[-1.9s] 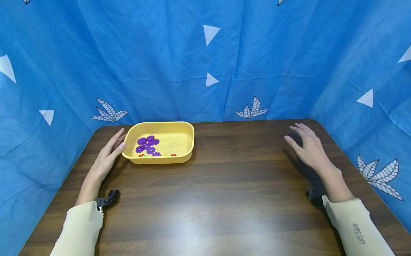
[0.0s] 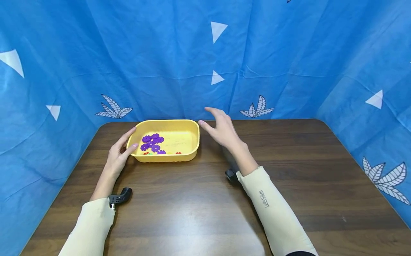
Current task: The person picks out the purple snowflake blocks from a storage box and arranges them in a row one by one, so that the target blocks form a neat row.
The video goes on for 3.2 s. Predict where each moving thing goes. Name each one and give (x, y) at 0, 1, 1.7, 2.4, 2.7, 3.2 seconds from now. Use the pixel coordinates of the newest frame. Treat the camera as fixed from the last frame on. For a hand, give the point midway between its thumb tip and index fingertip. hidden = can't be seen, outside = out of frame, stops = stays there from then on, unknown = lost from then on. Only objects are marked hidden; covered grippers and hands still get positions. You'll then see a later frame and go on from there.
purple snowflake block: (161, 152) (161, 152) (162, 150) (163, 148) (165, 146) (171, 136)
right hand: (201, 115) (155, 140) (159, 149) (160, 150) (160, 149) (167, 137)

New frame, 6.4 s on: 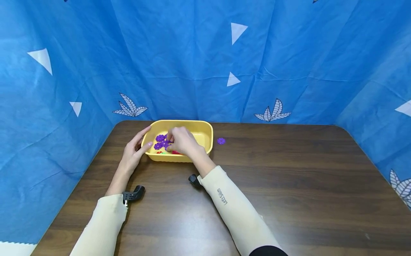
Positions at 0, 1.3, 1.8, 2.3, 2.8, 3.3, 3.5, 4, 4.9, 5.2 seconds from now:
purple snowflake block: (168, 146) (170, 142) (176, 132) (203, 125) (225, 133) (229, 140) stops
right hand: (165, 146) (166, 144) (173, 131) (201, 123) (224, 131) (230, 139) (230, 139) (227, 129) (196, 120) (180, 126)

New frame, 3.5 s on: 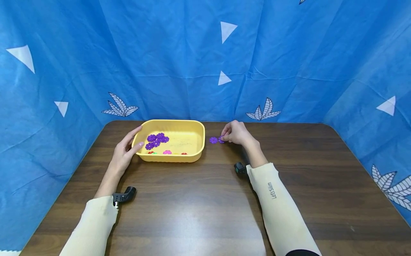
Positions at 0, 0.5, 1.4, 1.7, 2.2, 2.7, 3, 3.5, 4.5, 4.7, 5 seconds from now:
purple snowflake block: (165, 139) (165, 139) (165, 139) (165, 139) (165, 139) (165, 141) (168, 141) (169, 143) (170, 141) (170, 138) (171, 134)
right hand: (222, 138) (219, 128) (188, 120) (172, 125) (162, 140) (167, 143) (168, 142) (166, 145) (167, 142) (167, 140) (167, 136)

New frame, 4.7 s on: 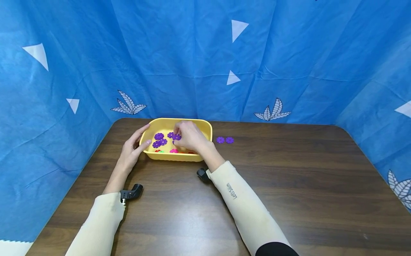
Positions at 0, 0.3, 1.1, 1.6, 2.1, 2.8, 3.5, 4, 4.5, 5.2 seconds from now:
purple snowflake block: (177, 137) (179, 133) (208, 126) (232, 132) (240, 139) stops
right hand: (174, 139) (174, 136) (205, 128) (231, 133) (238, 139) (237, 138) (222, 123) (196, 122) (176, 134) (176, 145)

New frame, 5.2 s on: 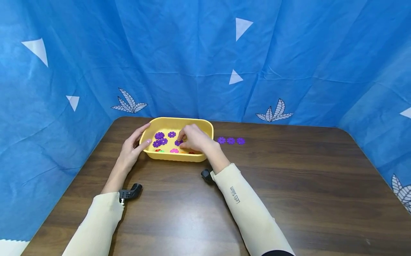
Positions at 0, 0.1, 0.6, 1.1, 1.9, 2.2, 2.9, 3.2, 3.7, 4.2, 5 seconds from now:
purple snowflake block: (179, 143) (178, 143) (178, 144) (179, 143) (180, 142) (180, 140) (196, 128) (211, 125) (237, 130) (249, 139) (251, 142)
right hand: (176, 145) (176, 144) (175, 145) (177, 146) (177, 144) (178, 139) (194, 126) (210, 123) (237, 128) (251, 137) (252, 139)

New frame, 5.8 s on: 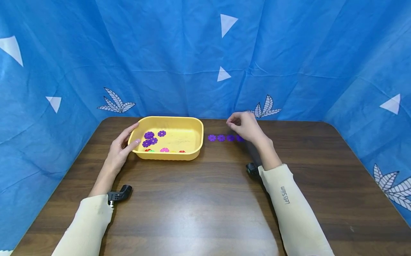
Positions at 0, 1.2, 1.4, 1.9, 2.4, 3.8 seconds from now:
purple snowflake block: (146, 144) (146, 144) (146, 144) (147, 143) (160, 143) (168, 133)
right hand: (228, 124) (160, 130) (150, 135) (145, 146) (157, 142) (165, 130)

